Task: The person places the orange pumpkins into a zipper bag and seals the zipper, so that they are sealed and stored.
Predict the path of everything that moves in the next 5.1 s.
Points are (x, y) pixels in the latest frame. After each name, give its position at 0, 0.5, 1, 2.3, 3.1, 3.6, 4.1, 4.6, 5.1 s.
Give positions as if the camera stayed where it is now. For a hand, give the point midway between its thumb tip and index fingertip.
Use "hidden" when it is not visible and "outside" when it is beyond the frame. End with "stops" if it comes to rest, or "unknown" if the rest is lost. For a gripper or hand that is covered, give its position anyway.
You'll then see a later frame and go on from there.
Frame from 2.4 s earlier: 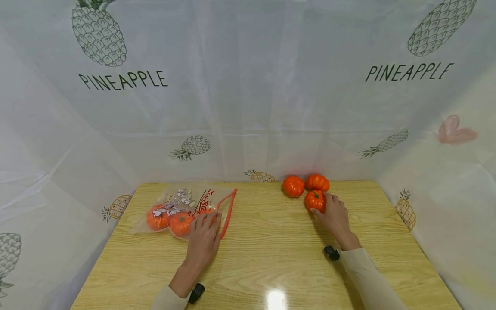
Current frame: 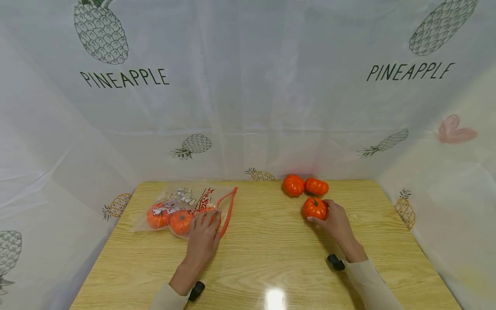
small orange pumpkin: (314, 209) (299, 214) (279, 213) (235, 210) (227, 206) stops
right hand: (319, 213) (303, 217) (281, 217) (235, 213) (228, 208) stops

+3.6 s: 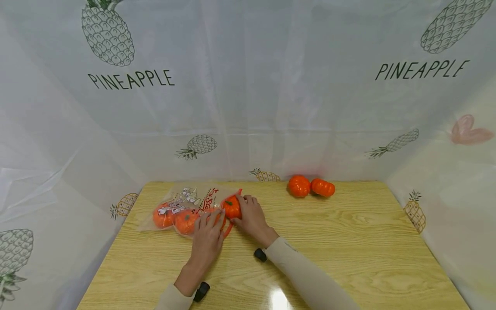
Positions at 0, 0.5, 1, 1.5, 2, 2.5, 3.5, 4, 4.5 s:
right hand: (233, 209) (234, 208) (237, 208) (234, 208) (235, 205) (238, 206) (267, 209) (302, 203) (319, 196)

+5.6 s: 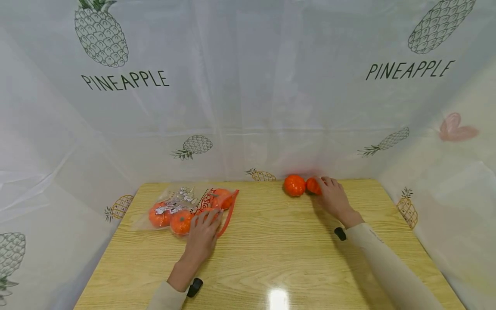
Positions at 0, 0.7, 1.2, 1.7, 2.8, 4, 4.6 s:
small orange pumpkin: (315, 186) (318, 192) (317, 193) (318, 197) (278, 212) (242, 210) (234, 208)
right hand: (320, 189) (322, 186) (321, 193) (323, 200) (281, 215) (243, 212) (235, 212)

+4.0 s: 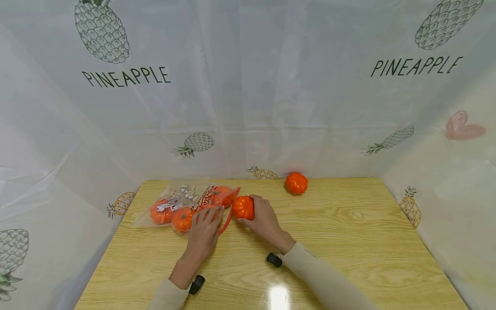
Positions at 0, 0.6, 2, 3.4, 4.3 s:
small orange pumpkin: (243, 208) (235, 207) (234, 207) (229, 200) (225, 198)
right hand: (244, 211) (237, 210) (236, 210) (235, 203) (233, 208)

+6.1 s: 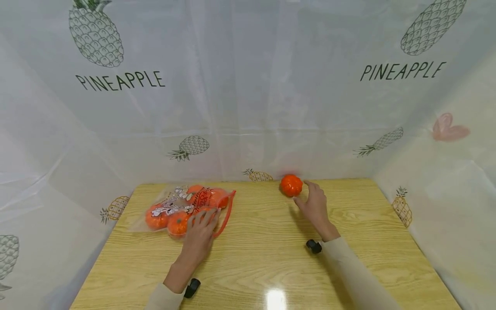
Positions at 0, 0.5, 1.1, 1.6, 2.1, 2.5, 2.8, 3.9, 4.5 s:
small orange pumpkin: (291, 185) (291, 186) (291, 185) (282, 192) (256, 203) (241, 208) (234, 209) (226, 205) (224, 203)
right hand: (302, 191) (300, 189) (296, 188) (286, 195) (260, 206) (244, 212) (237, 212) (227, 207) (228, 205)

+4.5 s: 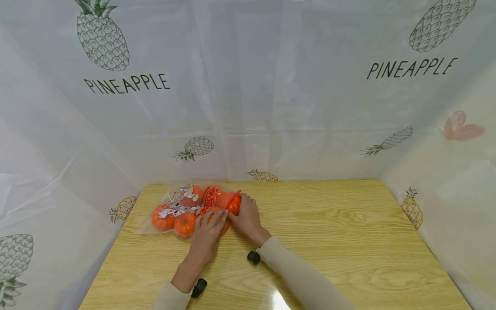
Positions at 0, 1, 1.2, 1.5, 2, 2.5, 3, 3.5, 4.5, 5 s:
small orange pumpkin: (229, 203) (228, 202) (227, 202) (227, 202) (226, 200) (225, 199) (222, 198) stops
left hand: (223, 224) (222, 225) (222, 224) (222, 225) (222, 224) (222, 224) (221, 225) (221, 225) (222, 229) (211, 239)

